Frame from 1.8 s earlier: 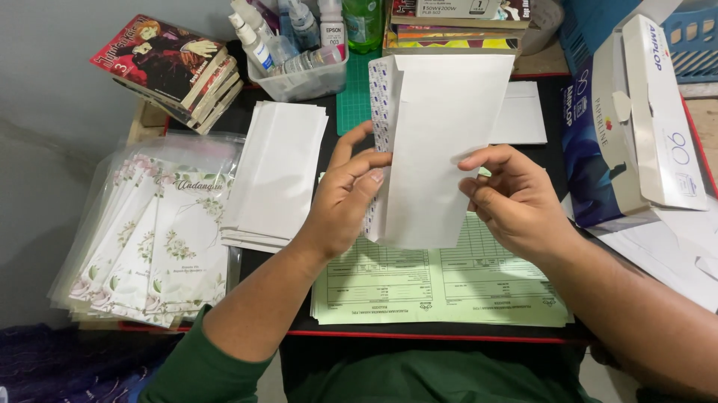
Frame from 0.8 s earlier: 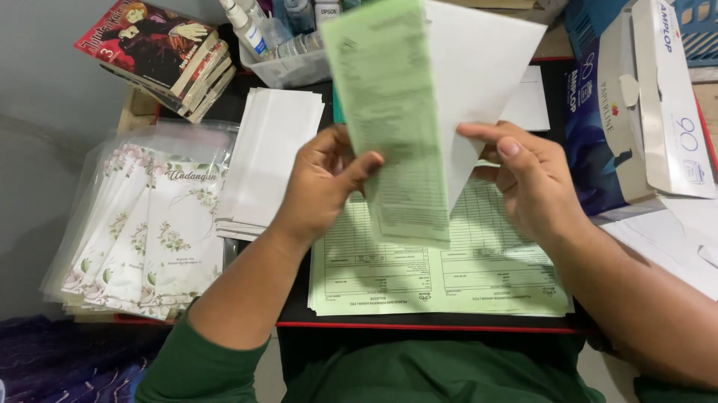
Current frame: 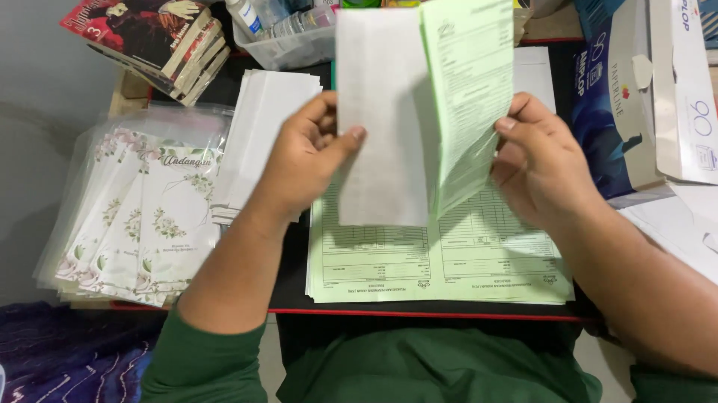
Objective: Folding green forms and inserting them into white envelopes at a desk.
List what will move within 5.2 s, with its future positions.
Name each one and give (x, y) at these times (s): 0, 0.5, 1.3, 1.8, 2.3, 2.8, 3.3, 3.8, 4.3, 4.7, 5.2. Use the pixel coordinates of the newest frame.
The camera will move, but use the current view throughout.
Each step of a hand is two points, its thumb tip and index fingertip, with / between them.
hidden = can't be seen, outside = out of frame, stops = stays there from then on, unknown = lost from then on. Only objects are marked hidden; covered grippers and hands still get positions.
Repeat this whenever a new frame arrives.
white envelope: (387, 118) (267, 122) (273, 148) stops
green checklist form (bulldozer): (469, 101) (505, 95) (452, 114) (422, 147) (452, 138) (433, 146) (424, 139) (438, 130) (448, 89) (438, 221) (435, 225)
left hand: (364, 132)/(364, 110) (250, 121)/(231, 86) (423, 207)/(412, 146) (421, 184)/(420, 152) (402, 166)/(414, 162) (385, 176)/(391, 127) (343, 163)/(350, 170) (337, 119)/(363, 98) (276, 101)/(260, 153) (326, 214)/(312, 168) (340, 223)/(317, 176)
right hand: (500, 124)/(504, 123) (541, 96)/(560, 48) (464, 159)/(484, 152) (428, 208)/(429, 180) (445, 167)/(452, 135) (472, 153)/(463, 125) (504, 137)/(501, 105) (547, 97)/(527, 79) (667, 66)/(672, 117) (552, 205)/(580, 173) (541, 219)/(555, 179)

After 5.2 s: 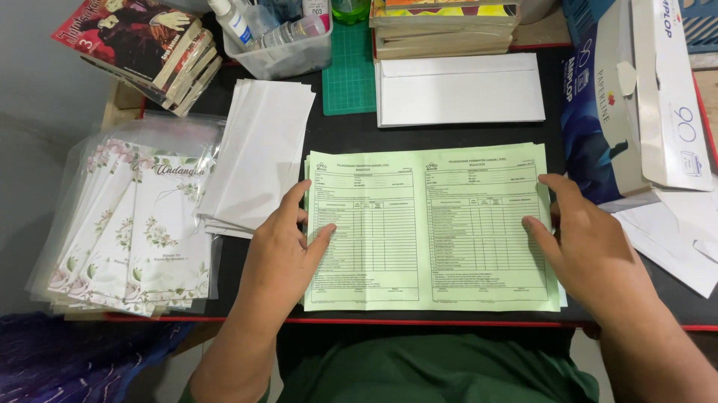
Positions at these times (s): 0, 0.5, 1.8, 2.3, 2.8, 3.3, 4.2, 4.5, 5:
left hand: (331, 229)/(307, 182) (426, 273)/(421, 213) (457, 319)/(469, 268) (464, 301)/(451, 227) (434, 267)/(414, 177) (402, 280)/(363, 179) (383, 297)/(360, 186) (405, 186)/(381, 149) (380, 130)/(379, 118)
right hand: (531, 222)/(544, 182) (442, 257)/(440, 198) (473, 169)/(474, 134) (449, 207)/(449, 158) (436, 242)/(436, 177) (466, 241)/(498, 173) (477, 268)/(492, 189) (479, 172)/(477, 139) (481, 119)/(470, 111)

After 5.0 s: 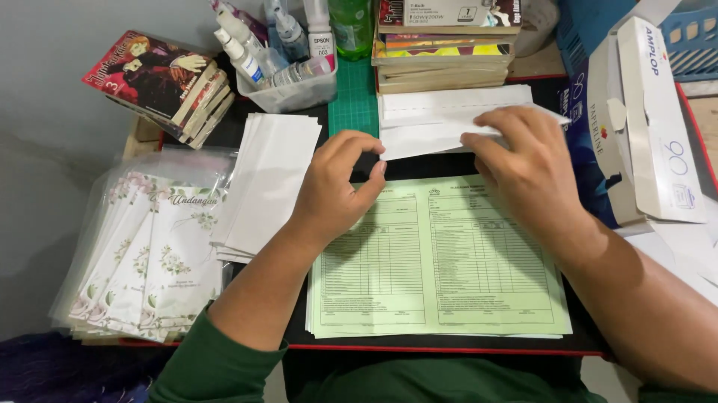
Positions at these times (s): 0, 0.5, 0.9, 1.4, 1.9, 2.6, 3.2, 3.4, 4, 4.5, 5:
white envelope: (469, 131) (444, 178) (433, 141) (432, 142) (469, 113) (418, 153) (265, 174) (270, 185) stops
green form with logo and boxes: hidden hidden hidden (392, 140) (391, 126) (466, 174) (472, 161) (462, 161) (459, 183) (458, 161) (435, 149)
left hand: (384, 164)/(383, 153) (419, 193)/(402, 143) (379, 167)/(392, 167) (397, 169)/(390, 168) (364, 159)/(367, 143) (399, 173)/(389, 138) (242, 165)/(227, 133) (270, 143)/(251, 117) (404, 189)/(397, 180) (356, 153)/(362, 130) (309, 132)/(320, 122)
right hand: (481, 150)/(470, 143) (497, 195)/(470, 180) (479, 170)/(484, 160) (470, 170)/(464, 151) (490, 157)/(477, 131) (472, 157)/(466, 150) (484, 157)/(468, 130) (468, 168)/(490, 174) (471, 195)/(452, 166) (500, 182)/(456, 156) (513, 172)/(473, 134)

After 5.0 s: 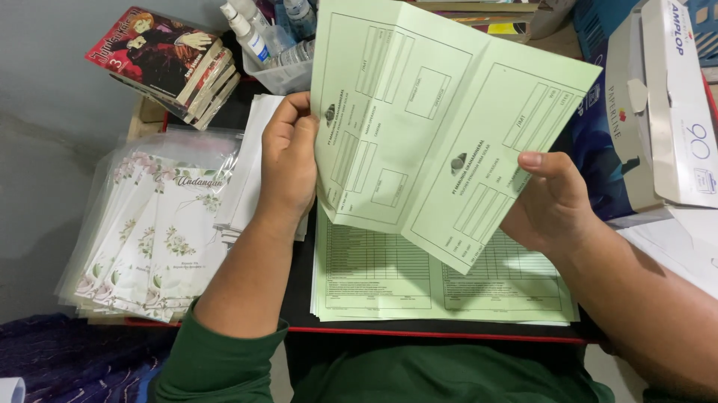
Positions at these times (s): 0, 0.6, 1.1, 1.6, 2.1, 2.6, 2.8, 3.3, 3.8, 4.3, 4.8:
green form with logo and boxes: (443, 134) (438, 99) (442, 234) (433, 241) stops
left hand: (314, 115)/(325, 105) (266, 92)/(270, 107) (312, 220)/(301, 208) (337, 237)/(323, 214) (442, 285)/(434, 216) (436, 299)/(414, 205) (422, 309)/(384, 201) (439, 310)/(429, 188) (419, 312)/(390, 185) (442, 324)/(422, 196) (416, 324)/(397, 205)
right hand: (525, 158)/(484, 118) (654, 81)/(641, 114) (583, 203)/(605, 179) (545, 217)/(554, 171) (454, 277)/(448, 211) (457, 283)/(465, 201) (477, 283)/(493, 198) (434, 279)/(439, 186) (470, 265)/(490, 177) (444, 288)/(448, 198) (465, 297)/(460, 205)

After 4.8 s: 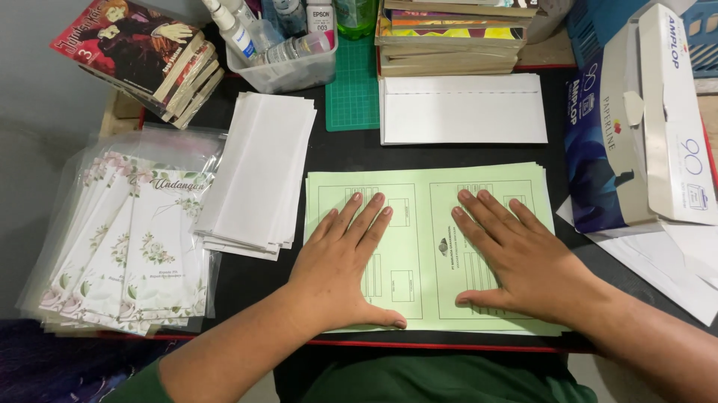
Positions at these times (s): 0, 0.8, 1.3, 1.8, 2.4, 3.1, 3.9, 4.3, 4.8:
white envelope: (463, 109) (466, 118) (456, 162) (452, 134) (455, 131) (507, 102) (415, 156) (269, 140) (271, 166)
green checklist form (dump truck): hidden hidden hidden hidden (391, 107) (413, 148) (483, 141) (523, 114) (501, 151)
left hand: (407, 327)/(390, 206) (375, 140)/(372, 131) (427, 194)/(405, 133) (384, 154)/(368, 128) (409, 171)/(405, 165) (394, 184)/(403, 144) (409, 183)/(400, 134) (253, 131)/(231, 81) (340, 151)/(326, 122)
right hand: (457, 300)/(454, 208) (484, 127)/(476, 122) (513, 171)/(496, 154) (488, 176)/(494, 168) (486, 181)/(482, 161) (528, 161)/(507, 133) (504, 173)/(514, 182) (541, 141)/(543, 140) (490, 173)/(493, 135)

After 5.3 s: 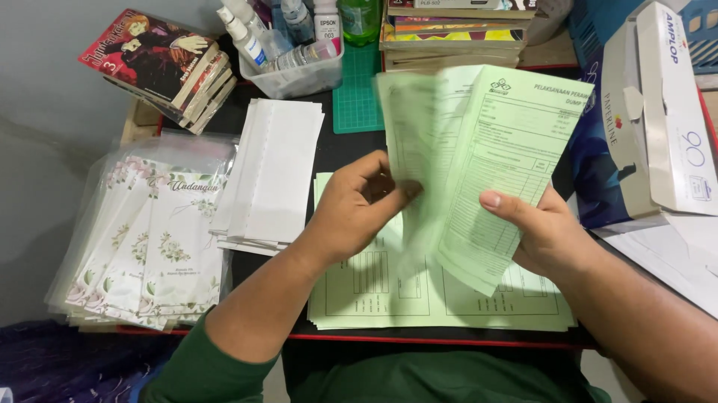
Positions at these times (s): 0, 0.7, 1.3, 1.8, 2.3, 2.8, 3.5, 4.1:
green checklist form (dump truck): (471, 174) (459, 142) (460, 100) (445, 217) (433, 248) stops
left hand: (413, 188)/(414, 172) (339, 137)/(339, 131) (273, 119)/(272, 155) (315, 230)/(288, 243) (338, 266)/(303, 227) (415, 327)/(425, 293) (433, 318)/(421, 243) (430, 318)/(402, 231)
right hand: (483, 193)/(469, 156) (516, 181)/(503, 128) (688, 120)/(654, 145) (584, 215)/(627, 176) (536, 246)/(559, 177) (449, 209)/(452, 161) (452, 205)/(454, 162) (456, 281)/(477, 203)

